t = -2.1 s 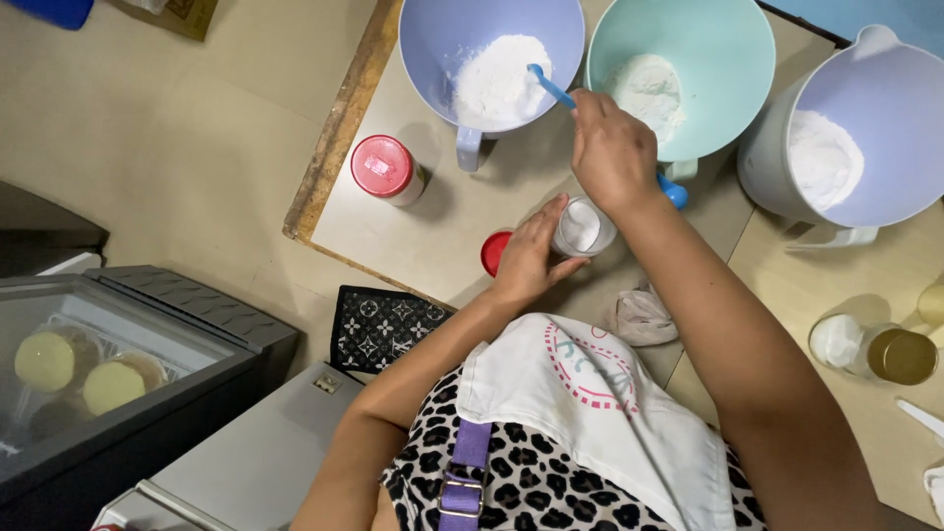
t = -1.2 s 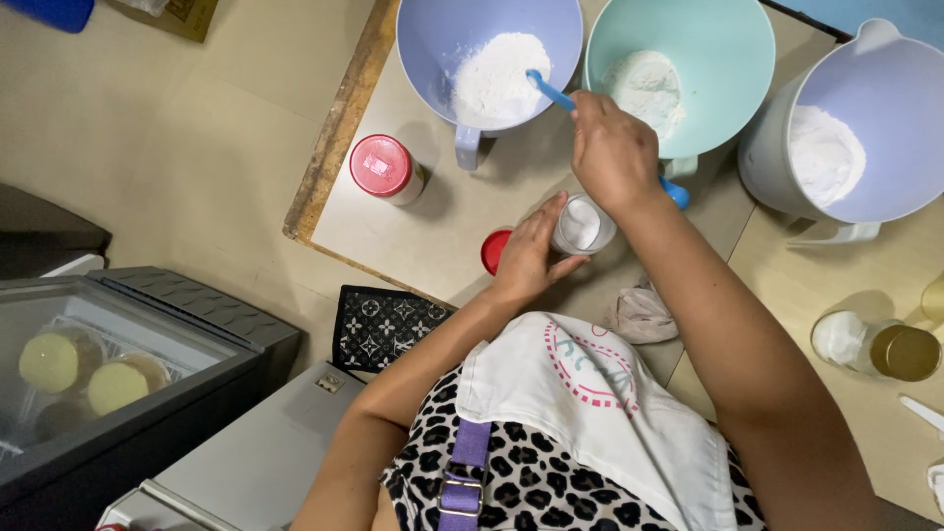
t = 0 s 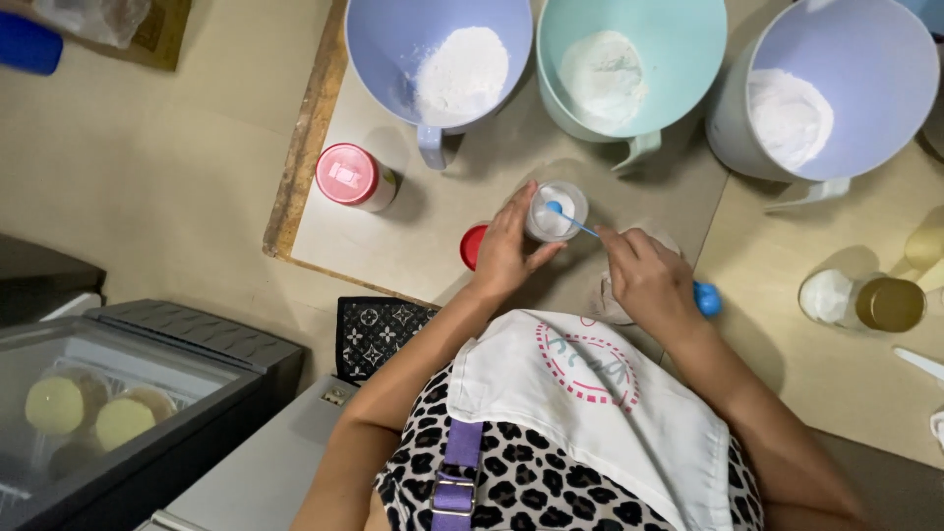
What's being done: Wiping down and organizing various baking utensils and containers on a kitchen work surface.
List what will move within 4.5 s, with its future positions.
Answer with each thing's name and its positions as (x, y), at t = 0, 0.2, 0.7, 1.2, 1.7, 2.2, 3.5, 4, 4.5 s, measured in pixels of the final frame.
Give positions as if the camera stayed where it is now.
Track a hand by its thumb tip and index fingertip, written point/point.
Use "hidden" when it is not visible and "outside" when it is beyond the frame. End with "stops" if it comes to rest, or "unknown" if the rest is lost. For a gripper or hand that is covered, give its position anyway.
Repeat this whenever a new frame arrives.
blue measuring spoon set: (593, 232) (596, 235) (721, 272) (795, 329) (748, 336) (693, 289) (878, 225) (877, 213) (755, 267)
clear plastic jar of white powder: (556, 212) (557, 213) (581, 216) (636, 226) (649, 249) (651, 238) (663, 236) stops
left hand: (565, 247)/(534, 184) (564, 247)/(534, 184) (582, 252)/(560, 183) (628, 259)/(617, 189) (624, 275)/(652, 218) (631, 263)/(637, 201) (636, 255)/(649, 215) (638, 255)/(648, 215) (646, 264)/(654, 209)
right hand: (614, 245)/(598, 233) (618, 248)/(601, 234) (722, 263)/(710, 247) (811, 307)/(796, 285) (673, 264)/(674, 247) (678, 260)/(670, 250) (893, 209)/(871, 218) (862, 185)/(865, 136) (741, 264)/(738, 245)

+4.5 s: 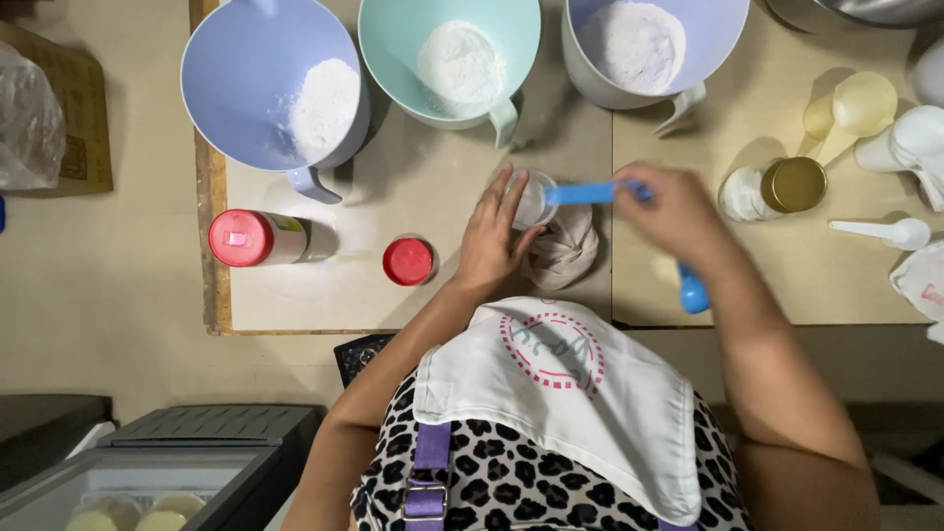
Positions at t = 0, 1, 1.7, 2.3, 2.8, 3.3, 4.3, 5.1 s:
blue measuring spoon set: (634, 195) (599, 231) (616, 219) (724, 74) (718, 88) (723, 80) (720, 231) (652, 264)
left hand: (545, 225)/(526, 173) (539, 221)/(511, 163) (544, 225)/(526, 180) (521, 196)/(520, 191) (531, 196)/(522, 197) (526, 199)/(524, 177) (588, 266)/(596, 230) (585, 253)/(598, 237)
right hand: (620, 196)/(613, 179) (575, 202)/(567, 198) (607, 203)/(594, 200) (737, 77)/(731, 56) (730, 108)/(716, 65) (742, 93)/(729, 76) (782, 174)/(760, 214) (674, 258)/(674, 253)

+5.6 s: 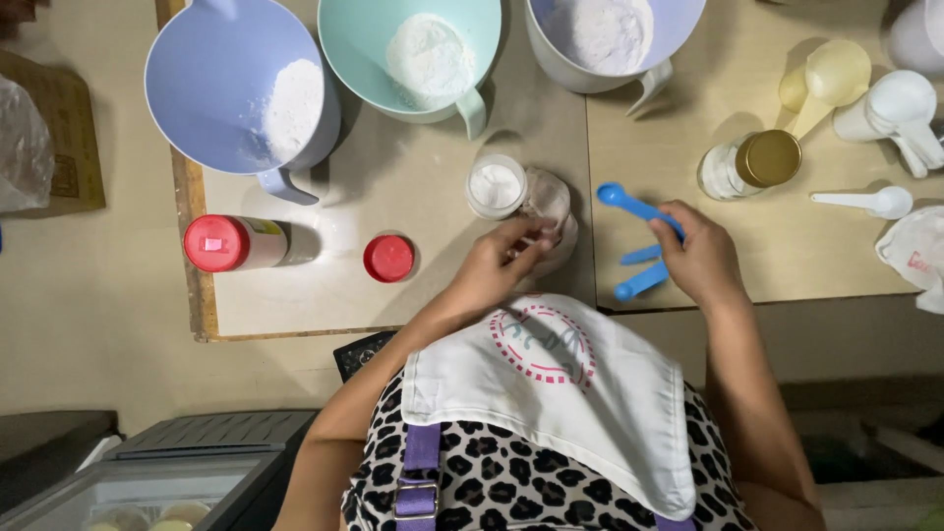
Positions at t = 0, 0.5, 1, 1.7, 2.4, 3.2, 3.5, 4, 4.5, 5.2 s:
blue measuring spoon set: (656, 236) (644, 203) stops
clear plastic jar of white powder: (497, 187) (497, 187) (492, 217) (514, 295) (491, 275) (331, 268) stops
red lid with large sticker: (388, 258) (393, 258) (418, 236) (467, 250) (430, 263) (300, 270) stops
jar with yellow-green label: (263, 243) (263, 243) (263, 243) (263, 243) (263, 243) (263, 243) (203, 243) (474, 300) (467, 253) (466, 231)
red lid with small sticker: (214, 243) (214, 243) (214, 243) (214, 243) (214, 243) (214, 243) (156, 261) (437, 292) (440, 242) (423, 207)
left hand: (551, 243)/(551, 222) (411, 281)/(373, 233) (451, 273)/(408, 176) (501, 268)/(518, 209) (478, 273)/(432, 205) (267, 228)/(191, 210) (209, 255)/(109, 225) (468, 313)/(468, 269) (439, 296)/(459, 226) (455, 219)/(399, 192)
right hand: (650, 224)/(656, 209) (540, 215)/(546, 158) (483, 262)/(498, 179) (506, 299)/(480, 241) (467, 325)/(468, 222) (487, 300)/(475, 258) (494, 299)/(482, 256) (457, 341)/(439, 271) (447, 281)/(447, 212) (469, 270)/(479, 197)

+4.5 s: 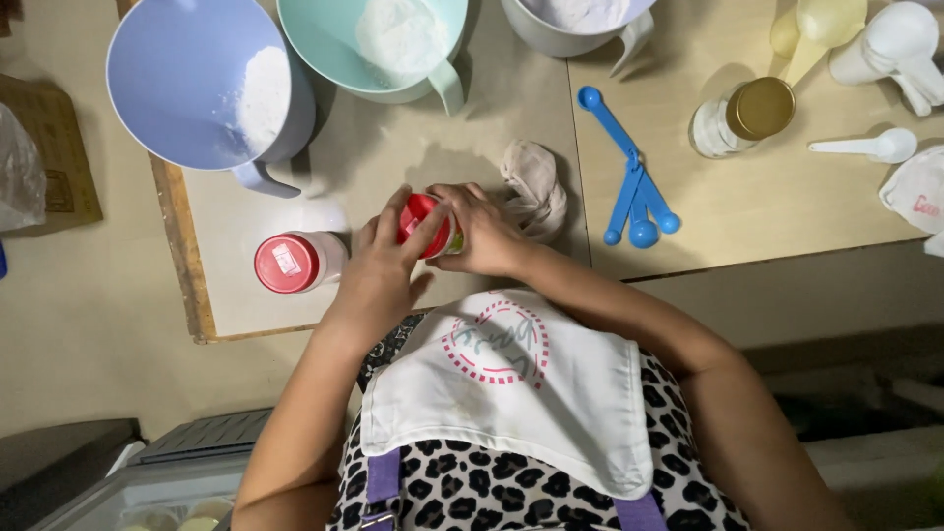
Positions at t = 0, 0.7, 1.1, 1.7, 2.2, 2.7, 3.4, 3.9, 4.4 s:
blue measuring spoon set: (633, 167) (633, 167) (633, 167) (636, 167) (639, 168) (534, 240) (508, 247) (545, 223) (466, 222)
jar with yellow-green label: (451, 233) (449, 210) (442, 208) (442, 208) (442, 208) (442, 208) (442, 208) (444, 217) (455, 214)
red lid with small sticker: (422, 224) (403, 189) (391, 222) (387, 219) (385, 219) (377, 222) stops
left hand: (425, 279)/(438, 206) (434, 198)/(376, 175) (409, 231)/(364, 206) (401, 240)/(355, 216) (391, 235)/(358, 207) (492, 226)/(481, 180) (432, 221)/(429, 192) (466, 242)/(405, 183) (478, 239)/(427, 183)
right hand: (434, 263)/(427, 193) (457, 251)/(461, 175) (648, 202)/(667, 192) (668, 198)/(684, 200) (664, 183)/(670, 169) (534, 243)/(530, 222) (547, 252)/(534, 226) (469, 212)/(475, 211) (473, 213)/(478, 212)

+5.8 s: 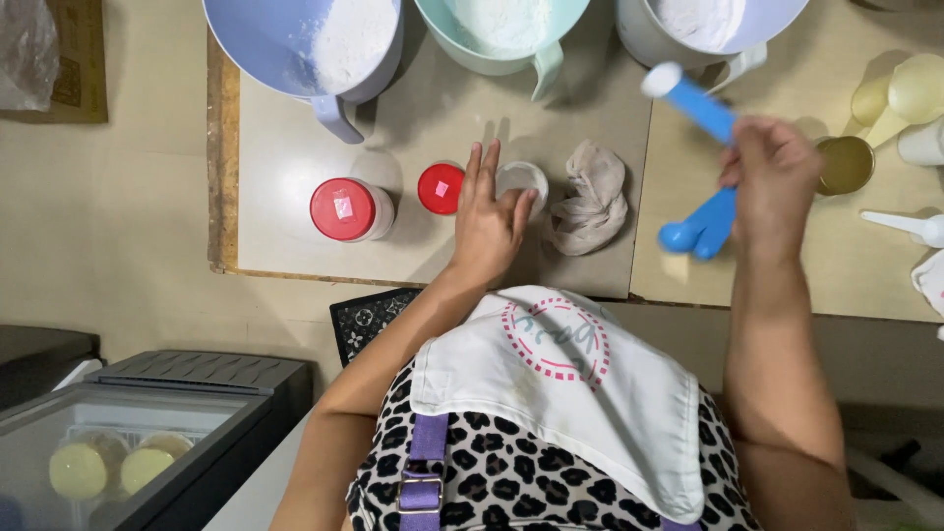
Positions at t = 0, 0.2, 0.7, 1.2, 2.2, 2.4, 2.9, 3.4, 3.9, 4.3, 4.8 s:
blue measuring spoon set: (718, 148) (790, 59) (756, 43) (772, 35) (679, 173) (674, 175) (677, 187) stops
jar with yellow-green label: (522, 189) (522, 189) (522, 189) (522, 189) (522, 189) (522, 189) (549, 227) (589, 284) (602, 279) (649, 241) (598, 239)
red lid with small sticker: (441, 189) (441, 189) (441, 189) (441, 189) (523, 193) (528, 189) (534, 181) (564, 223) (591, 217) (660, 185) (590, 190)
beige cloth: (590, 199) (590, 199) (590, 199) (590, 199) (590, 199) (590, 199) (590, 199) (590, 199) (590, 199) (580, 204) (554, 195)
left hand: (530, 193)/(521, 202) (523, 188)/(525, 177) (539, 184)/(528, 186) (531, 190)/(526, 195) (532, 227)/(549, 167) (534, 218)/(554, 166) (564, 184)/(562, 142) (537, 171)/(527, 104) (601, 266)/(622, 125) (588, 223)/(596, 199) (571, 174)/(559, 152)
right hand: (744, 120)/(736, 128) (798, 48)/(795, 63) (769, 56)/(764, 54) (789, 58)/(778, 54) (680, 171)/(681, 166) (655, 165)/(657, 158) (515, 263)/(565, 163) (604, 336)/(555, 232) (609, 311)/(576, 251) (612, 274)/(664, 205) (559, 282)/(606, 196)

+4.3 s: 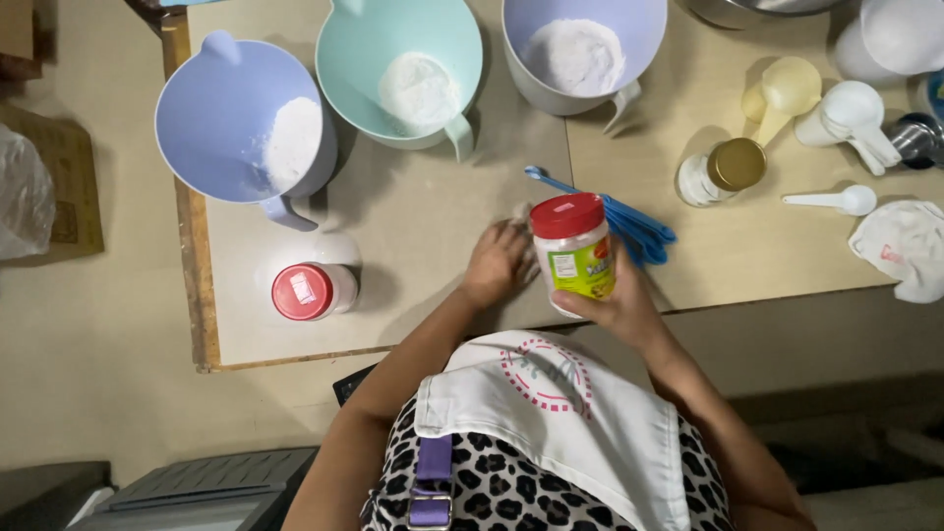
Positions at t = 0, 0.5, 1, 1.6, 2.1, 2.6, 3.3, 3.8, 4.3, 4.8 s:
jar with yellow-green label: (577, 265) (530, 273) (524, 297) (429, 266) (359, 256) stops
red lid with small sticker: (566, 215) (507, 232) (495, 267) (397, 256) (329, 255) stops
beige cloth: (521, 243) (465, 246) (441, 260) (359, 320) (371, 322) (451, 275) (451, 267) stops
glass jar of white powder: (702, 178) (702, 178) (702, 178) (702, 178) (702, 178) (701, 180) (531, 233) (506, 204) (509, 210) (501, 196)
gold metal lid: (737, 164) (737, 164) (737, 164) (737, 164) (737, 164) (734, 164) (524, 211) (493, 188) (499, 185) (428, 216)
left hand: (534, 259)/(535, 236) (481, 224)/(474, 206) (486, 251)/(479, 211) (389, 301)/(363, 289) (398, 316)/(384, 317) (474, 306)/(446, 247) (554, 231)/(551, 188) (527, 214)/(487, 165) (524, 210)/(484, 172) (441, 233)/(408, 194)
right hand: (548, 302)/(582, 231) (504, 319)/(527, 234) (516, 347)/(504, 280) (425, 303)/(414, 231) (423, 241)/(423, 199) (658, 189)/(750, 171) (510, 261)/(515, 211) (502, 190)/(509, 163) (476, 232)/(502, 179) (538, 229)/(544, 197)

